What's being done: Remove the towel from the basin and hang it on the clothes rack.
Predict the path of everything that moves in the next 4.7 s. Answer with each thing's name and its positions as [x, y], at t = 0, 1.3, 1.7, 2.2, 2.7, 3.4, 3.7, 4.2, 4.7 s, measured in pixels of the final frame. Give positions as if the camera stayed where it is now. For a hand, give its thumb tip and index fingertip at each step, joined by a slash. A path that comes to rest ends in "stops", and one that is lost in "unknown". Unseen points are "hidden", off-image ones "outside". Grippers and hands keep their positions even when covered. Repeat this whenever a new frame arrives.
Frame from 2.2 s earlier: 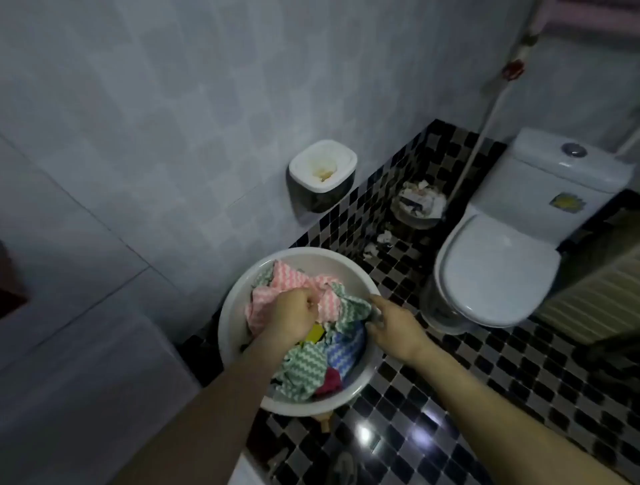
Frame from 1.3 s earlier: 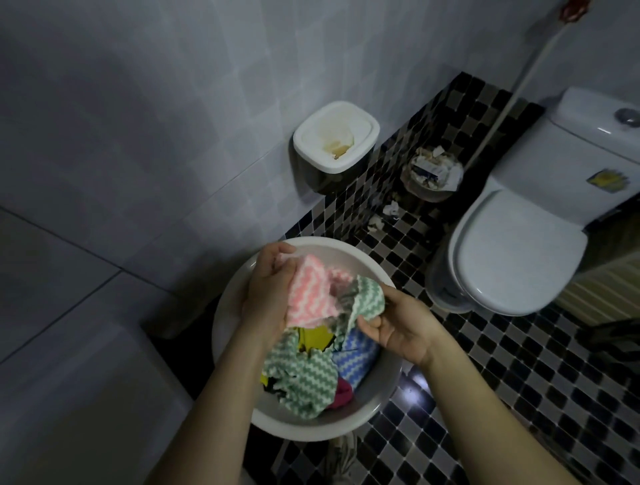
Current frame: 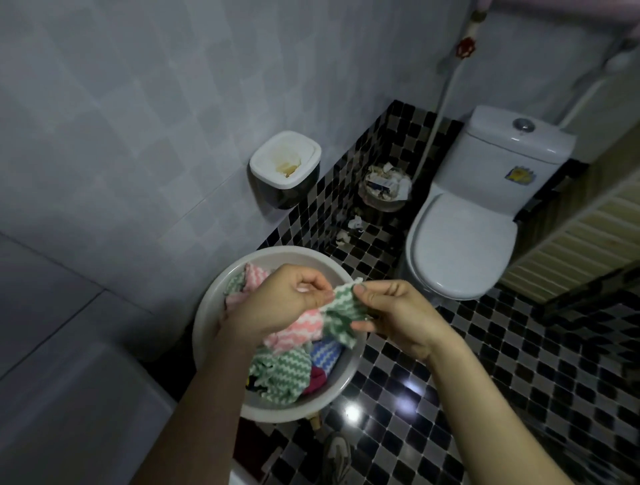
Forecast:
green and white zigzag towel: [343, 313] hidden hidden hidden hidden outside outside outside outside
pink and white zigzag towel: [297, 329] outside outside outside outside outside hidden hidden hidden
left hand: [335, 295]/[336, 298] outside outside unknown
right hand: [353, 294]/[338, 296] outside unknown

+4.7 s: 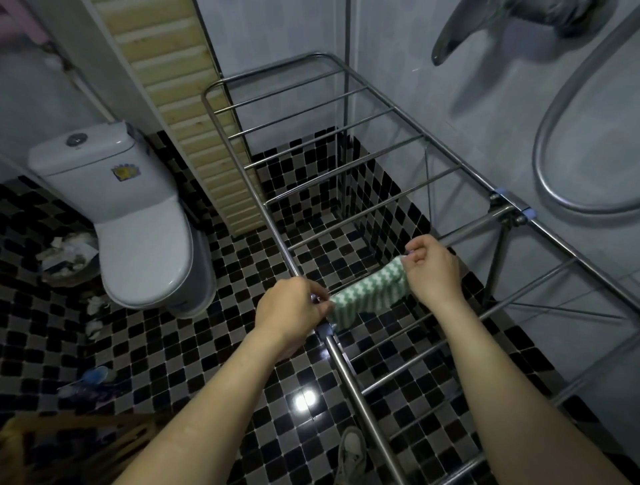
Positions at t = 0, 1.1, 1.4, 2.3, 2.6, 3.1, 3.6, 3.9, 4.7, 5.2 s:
green and white zigzag towel: [370, 293] [388, 322] [388, 322] [388, 322] [388, 322] [388, 322] [388, 322] [388, 322] [375, 285] [369, 288]
pink and white zigzag towel: hidden [267, 370] [231, 412] [459, 396] [414, 345] [420, 358] [419, 361] [413, 368] [401, 369] [401, 369]
left hand: [332, 299]/[329, 296] [259, 330]/[269, 279] [191, 372]/[197, 367] [388, 370]/[396, 380] [358, 336]/[358, 325] [375, 376]/[375, 370] [382, 382]/[373, 372] [370, 374]/[364, 380] [327, 293]/[322, 296] [333, 298]/[326, 296]
right hand: [404, 255]/[407, 247] [277, 342]/[265, 323] [276, 363]/[276, 362] [511, 327]/[514, 327] [441, 311]/[447, 270] [454, 338]/[454, 329] [476, 320]/[467, 307] [458, 324]/[453, 314] [414, 247]/[412, 253] [420, 253]/[415, 254]

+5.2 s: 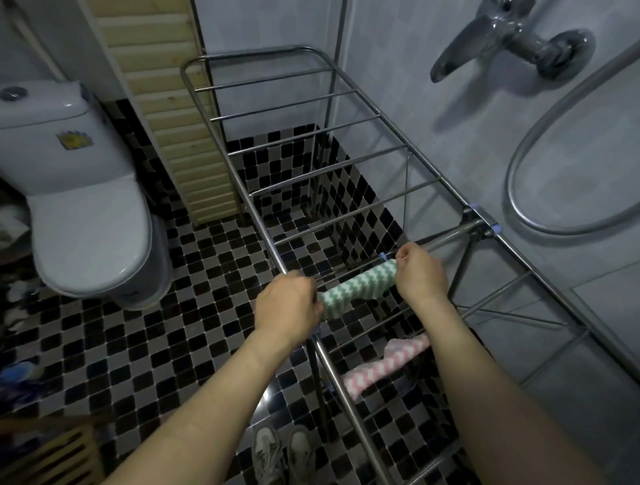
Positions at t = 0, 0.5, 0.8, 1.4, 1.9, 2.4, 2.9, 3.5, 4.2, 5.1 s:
green and white zigzag towel: [358, 288] [345, 295] stops
yellow cloth with black trim: hidden hidden hidden outside outside outside outside outside outside [112, 279]
green and white zigzag towel: hidden hidden hidden outside outside outside outside outside outside [163, 261]
green and white zigzag towel: hidden hidden hidden outside outside outside outside outside outside [79, 333]
left hand: [323, 296]/[315, 294] [322, 300]/[316, 304] [285, 294]/[292, 288] outside outside outside outside unknown
right hand: [405, 257]/[400, 258] [378, 280]/[366, 264] [348, 261]/[334, 241] outside outside outside outside outside unknown

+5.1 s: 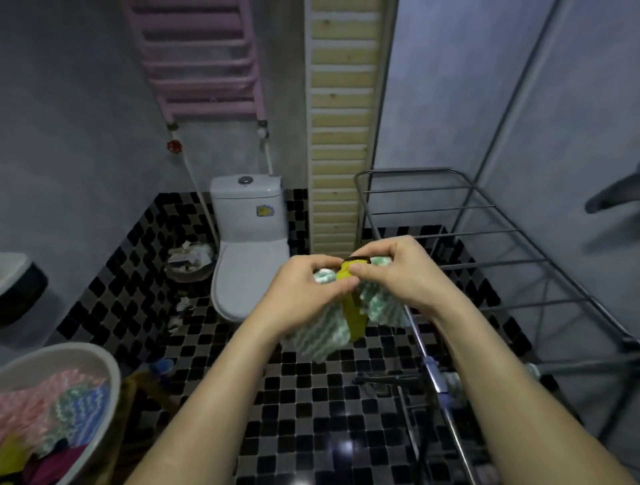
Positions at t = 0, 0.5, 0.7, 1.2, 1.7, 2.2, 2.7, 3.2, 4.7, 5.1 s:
yellow cloth with black trim: [352, 300] [402, 266] [429, 236] [493, 297] [452, 295] [461, 304] [466, 306] [458, 289] stops
green and white zigzag towel: [381, 298] [435, 250] [472, 252] [563, 312] [504, 312] [503, 340] [516, 342] [525, 323] [434, 235] [435, 245]
green and white zigzag towel: [320, 328] [365, 280] [392, 243] [420, 307] [404, 306] [405, 313] [407, 312] [399, 324] [372, 258] [380, 259]
left hand: [360, 277]/[357, 271] [407, 251]/[396, 253] [417, 243]/[411, 234] [452, 288]/[446, 280] [413, 277]/[411, 259] [420, 311]/[416, 311] [424, 306]/[418, 304] [424, 289]/[420, 299] [412, 243]/[410, 239] [412, 231]/[410, 232]
right hand: [346, 264]/[344, 263] [421, 219]/[419, 210] [459, 219]/[453, 211] [547, 279]/[545, 274] [500, 277]/[503, 273] [489, 309]/[493, 317] [512, 309]/[511, 314] [522, 295]/[516, 294] [439, 217]/[434, 215] [459, 234]/[455, 242]

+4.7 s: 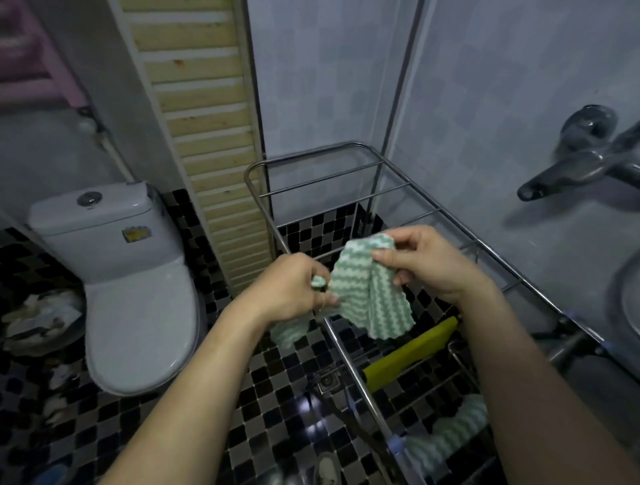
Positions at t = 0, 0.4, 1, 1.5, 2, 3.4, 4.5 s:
green and white zigzag towel: [370, 288] [371, 283] [369, 293] [363, 300] [369, 297] [357, 293] [357, 293]
green and white zigzag towel: [291, 328] [299, 320] [318, 314] [313, 305] [316, 314] [300, 267] [338, 264]
left hand: [342, 300]/[337, 290] [336, 267]/[334, 270] [343, 310]/[334, 307] [330, 293]/[325, 294] [338, 306]/[329, 306] [294, 262]/[273, 249] [308, 247]/[308, 248]
right hand: [371, 255]/[363, 253] [394, 256]/[390, 266] [383, 261]/[390, 264] [388, 262]/[386, 263] [396, 264]/[395, 262] [284, 229]/[279, 222] [374, 213]/[383, 235]

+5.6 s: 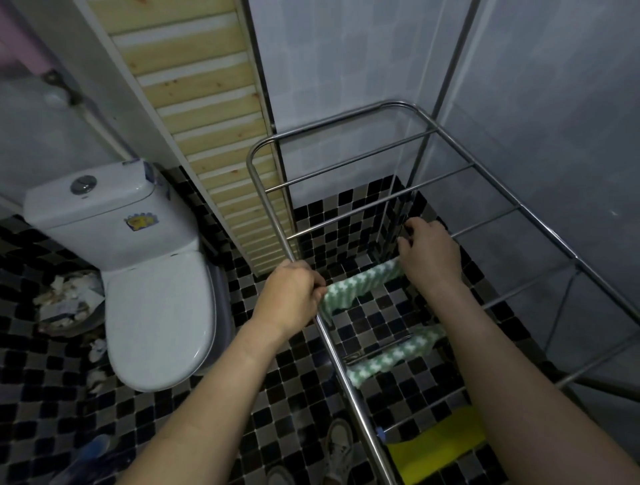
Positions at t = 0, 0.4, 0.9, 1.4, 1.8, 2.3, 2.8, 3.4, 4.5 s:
left hand: [326, 282]/[326, 277] [331, 289]/[334, 281] [319, 293]/[320, 271] [134, 416]/[147, 422] outside outside outside outside unknown
right hand: [401, 234]/[409, 224] [409, 273]/[376, 265] [399, 267]/[362, 243] [182, 359]/[173, 364] outside outside outside outside unknown

